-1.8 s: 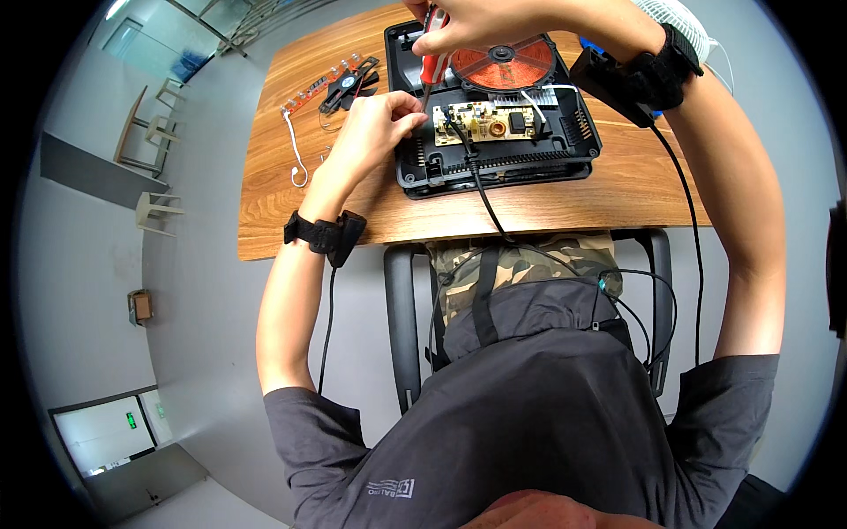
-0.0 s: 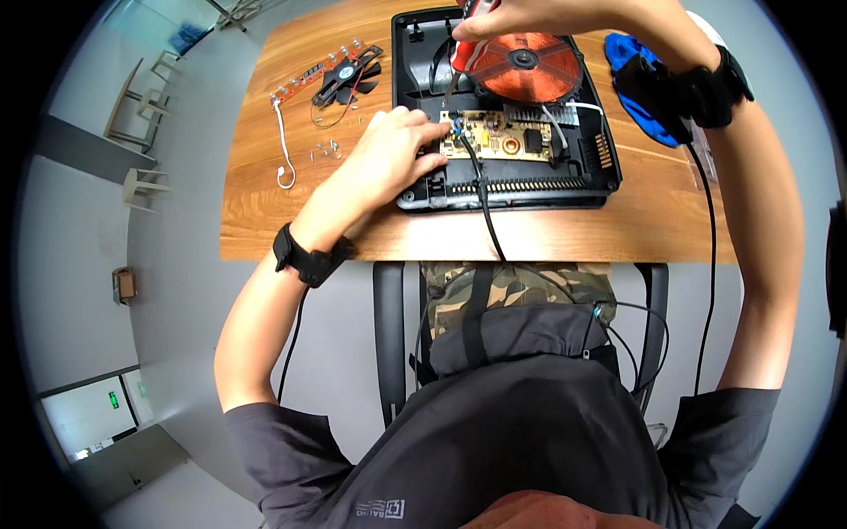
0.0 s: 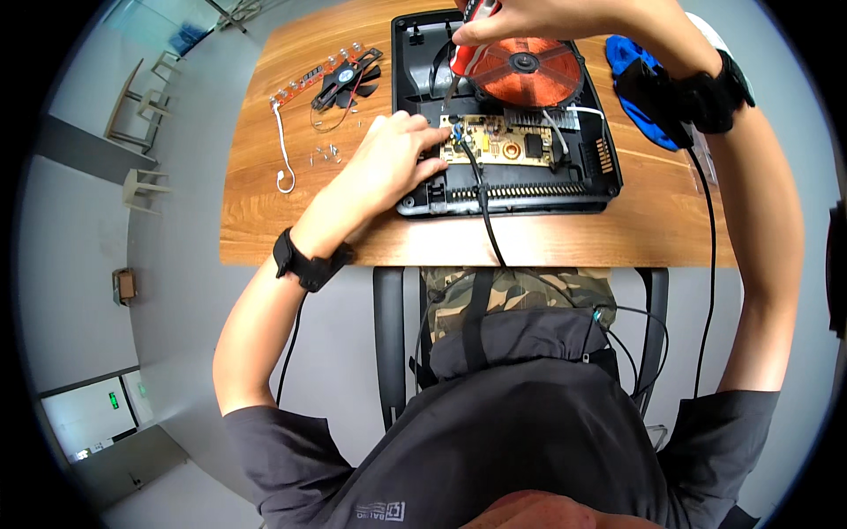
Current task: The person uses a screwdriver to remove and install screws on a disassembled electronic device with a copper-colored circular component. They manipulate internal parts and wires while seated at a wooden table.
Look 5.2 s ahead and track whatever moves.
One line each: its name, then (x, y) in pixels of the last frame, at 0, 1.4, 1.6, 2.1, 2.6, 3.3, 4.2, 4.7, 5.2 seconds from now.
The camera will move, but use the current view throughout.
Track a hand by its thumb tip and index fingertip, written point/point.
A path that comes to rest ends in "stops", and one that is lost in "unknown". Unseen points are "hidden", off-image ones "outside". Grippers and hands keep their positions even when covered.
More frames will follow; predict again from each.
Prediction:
stars-and-stripes handled screwdriver: (466, 53) (480, 36) (470, 36) (464, 42) (448, 34) hidden (428, 91) hidden hidden
left hand: (440, 161)/(444, 132) (448, 183)/(450, 137) (452, 179)/(447, 137) (450, 181)/(450, 137) (452, 179)/(445, 139) (447, 174)/(444, 136) stops
right hand: (471, 29)/(491, 5) (491, 51)/(471, 22) (480, 54)/(465, 22) (470, 60)/(467, 24) (451, 59)/(447, 20) (402, 61)/(422, 43) (414, 61)/(416, 62) (405, 53)/(397, 50) (410, 57)/(405, 51)

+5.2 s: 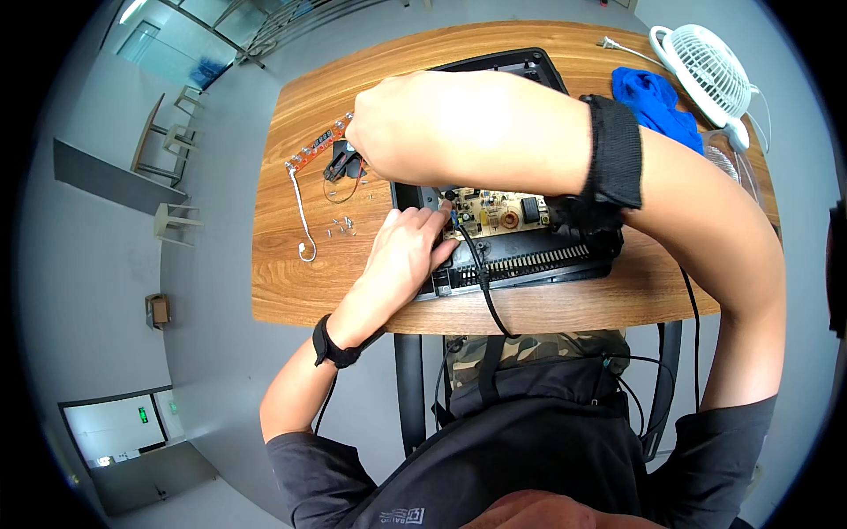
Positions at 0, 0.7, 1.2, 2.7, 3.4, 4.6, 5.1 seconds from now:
right hand: (399, 154)/(395, 142) (400, 148)/(405, 146) (401, 140)/(398, 129) (428, 158)/(434, 154) (435, 153)/(437, 139) (417, 149)/(420, 149) (419, 151)/(431, 145)

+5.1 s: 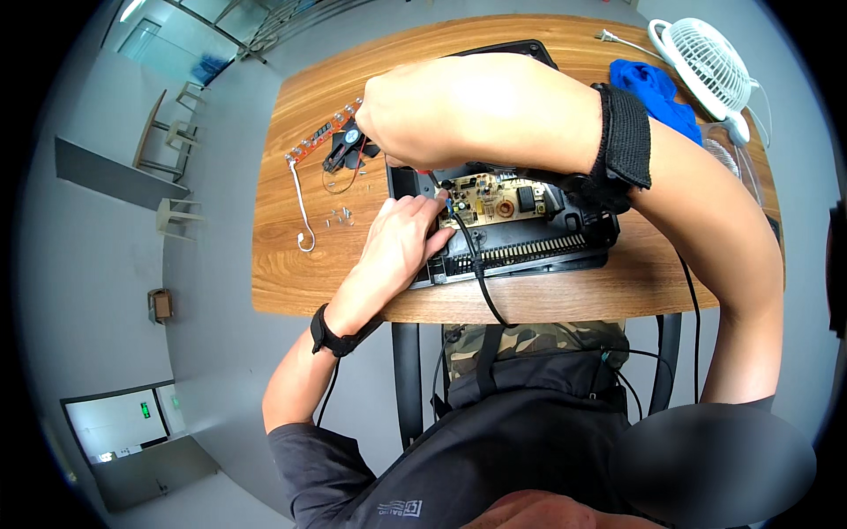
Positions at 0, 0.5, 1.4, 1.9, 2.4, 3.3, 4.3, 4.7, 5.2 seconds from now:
stars-and-stripes handled screwdriver: (423, 171) hidden hidden (622, 52) (648, 142) (627, 174) (637, 235) stops
left hand: (450, 232)/(445, 200) (446, 230)/(441, 200) (444, 226)/(441, 197) (451, 225)/(445, 200) (446, 223)/(442, 194) (447, 228)/(441, 200) (448, 225)/(442, 201) (448, 228)/(443, 199) (444, 213)/(439, 194)
right hand: (412, 139)/(424, 133) (418, 148)/(420, 155) (420, 159)/(433, 155) (581, 45)/(608, 42) (636, 136)/(651, 131) (617, 184)/(638, 181) (499, 185)/(476, 111) (487, 169)/(477, 105) (478, 149)/(483, 95)

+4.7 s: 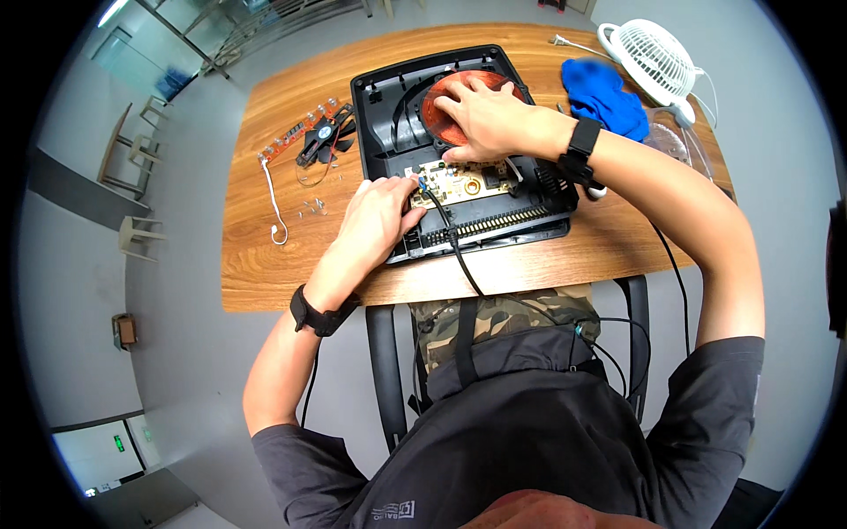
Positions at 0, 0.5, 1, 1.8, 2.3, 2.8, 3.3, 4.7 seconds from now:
round copper induction coil: (468, 107) (465, 107) (472, 105) (467, 119) (470, 128) (468, 129) (463, 129) (461, 134)
left hand: (420, 212)/(414, 185) (416, 197)/(410, 181) (439, 128)/(418, 116) (379, 119)/(383, 105) (402, 123)/(399, 110) (409, 162)/(404, 160) (412, 171)/(408, 165) (412, 174)/(414, 156)
right hand: (454, 158)/(444, 101) (446, 139)/(450, 92) (456, 79)/(482, 68) (419, 59)/(440, 81) (416, 73)/(437, 91) (410, 74)/(433, 94) (404, 78)/(427, 96) (405, 86)/(430, 94)

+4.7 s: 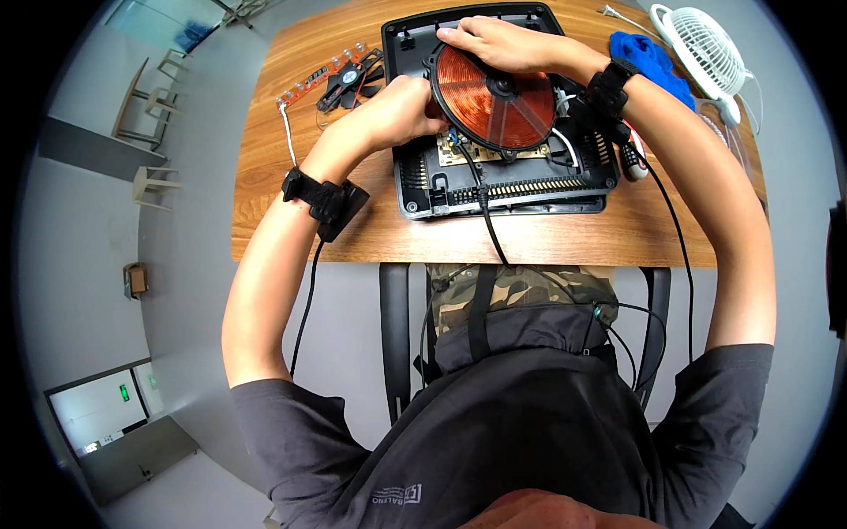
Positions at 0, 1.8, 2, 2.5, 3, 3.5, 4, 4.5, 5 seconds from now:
round copper induction coil: (498, 90) (497, 76) (500, 85) (495, 104) (494, 104) (494, 110) stops
left hand: (441, 127)/(444, 108) (452, 49)/(447, 41) (457, 58)/(455, 49) (455, 76)/(458, 66) (459, 66)/(466, 58) (460, 72)/(466, 63) (470, 76)/(474, 62) (466, 89)/(461, 65) (464, 92)/(457, 69)
right hand: (439, 35)/(465, 47) (449, 24)/(473, 20) (451, 36)/(476, 31) (452, 55)/(480, 57) (461, 48)/(484, 62) (464, 54)/(485, 67) (472, 68)/(496, 60) (483, 73)/(502, 77) (511, 69)/(507, 65)

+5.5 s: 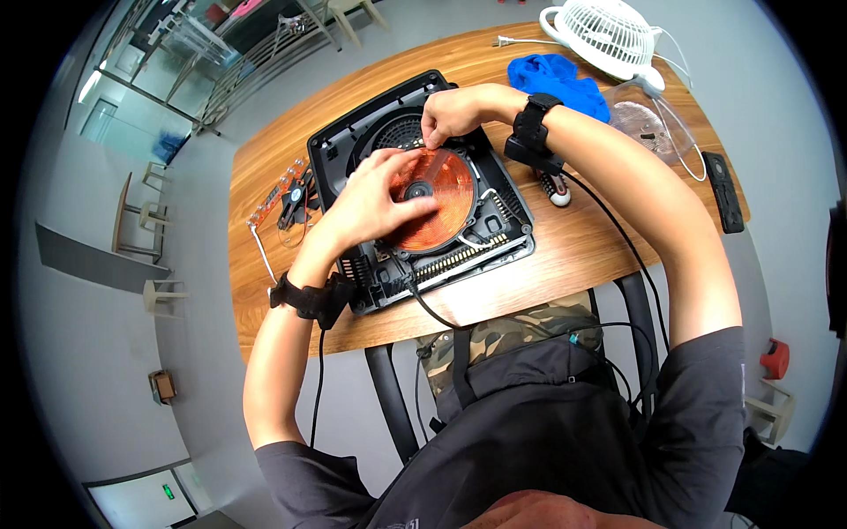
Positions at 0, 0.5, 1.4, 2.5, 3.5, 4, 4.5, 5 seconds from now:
round copper induction coil: (421, 196) (415, 195) (410, 198) (414, 203) (403, 205) (399, 207) (405, 211) (406, 211)
left hand: (431, 209)/(415, 153) (432, 234)/(429, 164) (427, 232)/(425, 165) (433, 255)/(426, 169) (423, 262)/(409, 174) (414, 261)/(405, 176) (418, 265)/(413, 179) (428, 262)/(414, 182)
right hand: (430, 150)/(431, 147) (419, 151)/(424, 148) (409, 157)/(414, 146) (415, 159)/(421, 156) (395, 160)/(400, 159) (401, 157)/(397, 161) (408, 164)/(408, 163) (409, 166)/(410, 163)

